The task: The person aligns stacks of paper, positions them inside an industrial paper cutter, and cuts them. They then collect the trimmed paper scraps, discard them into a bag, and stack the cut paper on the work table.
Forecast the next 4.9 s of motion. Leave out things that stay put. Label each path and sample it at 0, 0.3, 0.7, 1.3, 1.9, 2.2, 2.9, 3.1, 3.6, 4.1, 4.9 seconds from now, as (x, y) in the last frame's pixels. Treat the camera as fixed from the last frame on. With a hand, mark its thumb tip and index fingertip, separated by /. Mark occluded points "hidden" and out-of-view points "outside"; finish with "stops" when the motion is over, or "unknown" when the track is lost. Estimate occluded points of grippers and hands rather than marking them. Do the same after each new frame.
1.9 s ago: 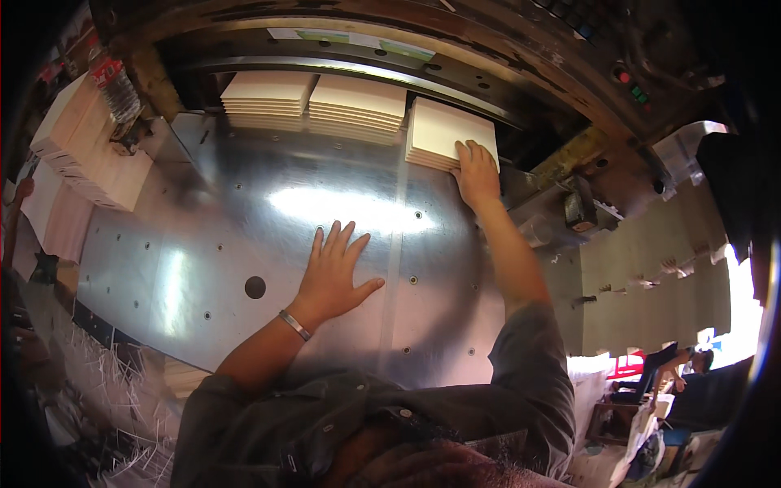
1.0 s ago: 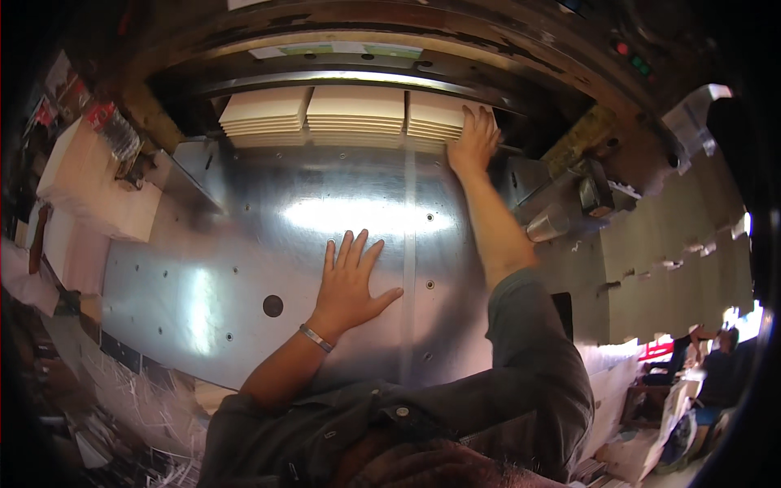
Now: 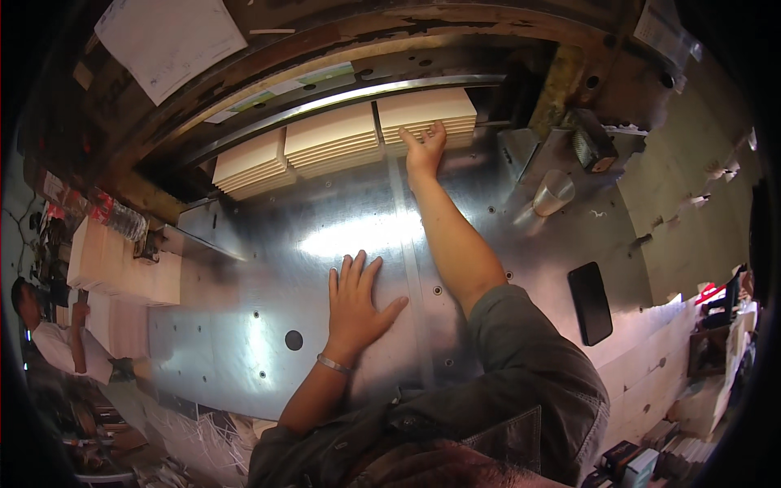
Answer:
right hand: (398, 130)/(437, 120) (397, 131)/(435, 120) (393, 130)/(431, 119) (405, 130)/(435, 118) (401, 141)/(435, 121) (397, 239)/(408, 195) (594, 354)/(596, 362) (592, 328)/(587, 338) (585, 318)/(577, 307) (631, 357)/(637, 365) (426, 135)/(446, 123)

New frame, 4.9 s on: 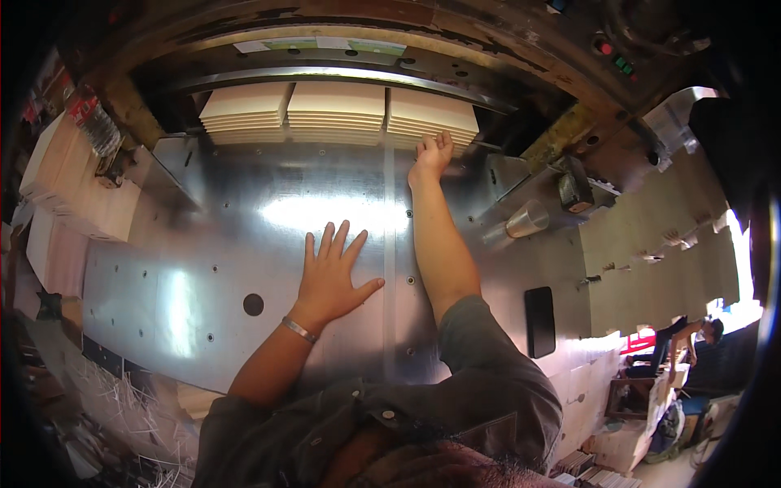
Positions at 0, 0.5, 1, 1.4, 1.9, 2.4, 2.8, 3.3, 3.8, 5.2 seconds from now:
left hand: (378, 282)/(362, 233) (379, 282)/(363, 232) (371, 170)/(352, 147) (321, 116)/(329, 115) unknown

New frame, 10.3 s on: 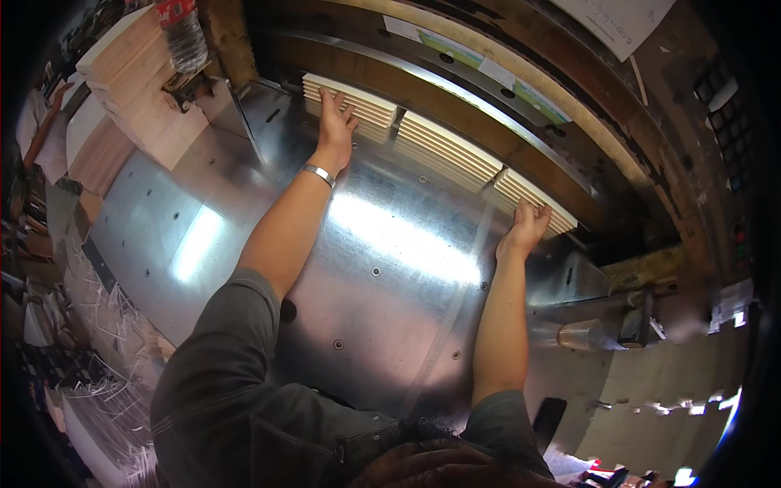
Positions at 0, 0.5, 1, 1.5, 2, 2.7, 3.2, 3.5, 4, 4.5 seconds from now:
left hand: (318, 89)/(334, 92) (328, 85)/(337, 90) (330, 86)/(339, 94) (325, 90)/(336, 93) (439, 136)/(434, 136) (441, 140)/(437, 137) (342, 261)/(347, 230) (268, 338)/(257, 293) (210, 367)/(205, 320) (194, 352)/(199, 312)
right hand: (525, 201)/(543, 201) (525, 201)/(544, 200) (527, 199)/(543, 200) (518, 197)/(539, 200) (510, 190)/(540, 198) (513, 192)/(541, 198) (514, 191)/(541, 194) (510, 196)/(538, 193) (426, 401)/(454, 359) (428, 466)/(452, 434)

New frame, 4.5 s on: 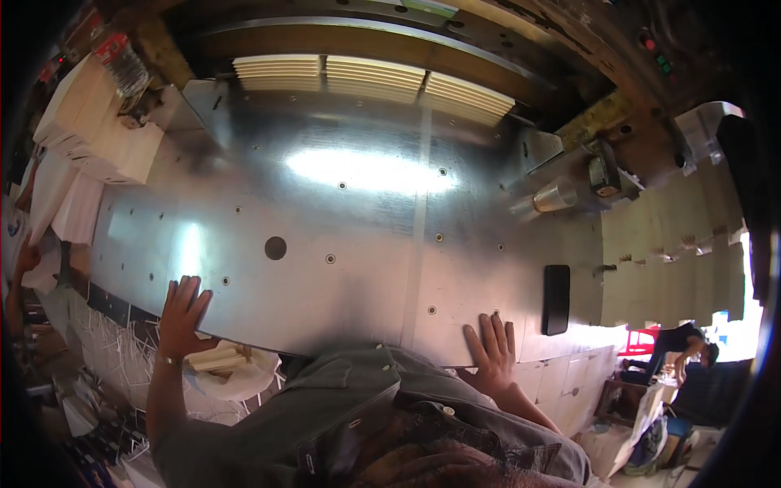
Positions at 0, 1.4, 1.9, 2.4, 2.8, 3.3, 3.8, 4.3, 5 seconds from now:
bundle of paper trimmings: hidden hidden (273, 89) (273, 89) (273, 89) (261, 97) (248, 217) stops
bundle of paper trimmings: hidden hidden (373, 90) (373, 90) (373, 90) (373, 90) (373, 90) (366, 82) (348, 103)
left hand: (213, 337)/(205, 293) (214, 344)/(203, 298) (213, 343)/(204, 297) (228, 271)/(204, 222) (243, 205)/(205, 175) (240, 200)/(205, 172) (240, 203)/(236, 186) (237, 204)/(233, 191) (234, 202)/(223, 169)
right hand: (460, 370)/(468, 327) (455, 371)/(466, 334) (456, 368)/(467, 332) (426, 333)/(444, 280) (264, 166)/(256, 105) (266, 115)/(288, 80) (266, 224)/(257, 177) (368, 131)/(383, 81) (334, 116)/(359, 99)

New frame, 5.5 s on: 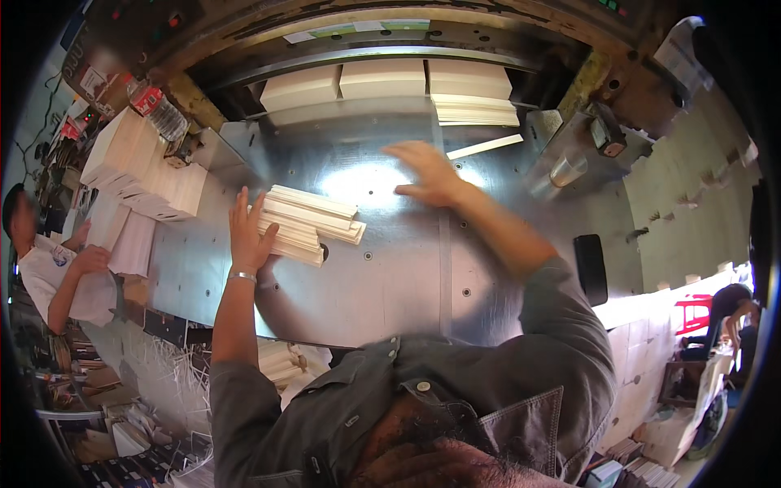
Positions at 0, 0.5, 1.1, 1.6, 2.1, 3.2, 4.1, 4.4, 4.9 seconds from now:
bundle of paper trimmings: (290, 237) (289, 241) (294, 241) (274, 285) (262, 388) (279, 377) (281, 368) (281, 368) hidden
bundle of paper trimmings: (315, 211) (315, 211) (315, 211) (268, 273) (256, 382) (281, 368) (281, 368) (281, 368) hidden
bundle of paper trimmings: (475, 112) (470, 113) (414, 132) (279, 249) (256, 373) (242, 369) hidden hidden hidden
left hand: (279, 223)/(264, 193) (278, 227)/(259, 194) (279, 219)/(259, 189) (257, 317)/(235, 337) (262, 378)/(267, 348) (323, 390)/(284, 390) (273, 372)/(244, 354) (319, 265)/(304, 239) (445, 112)/(424, 101)
right hand: (401, 192)/(386, 150) (464, 130)/(474, 93) (389, 144)/(411, 115) (300, 288)/(260, 237) (306, 402)/(245, 366) (325, 347)/(290, 310) (336, 282)/(318, 243) (479, 129)/(498, 111) (496, 106)/(520, 90)

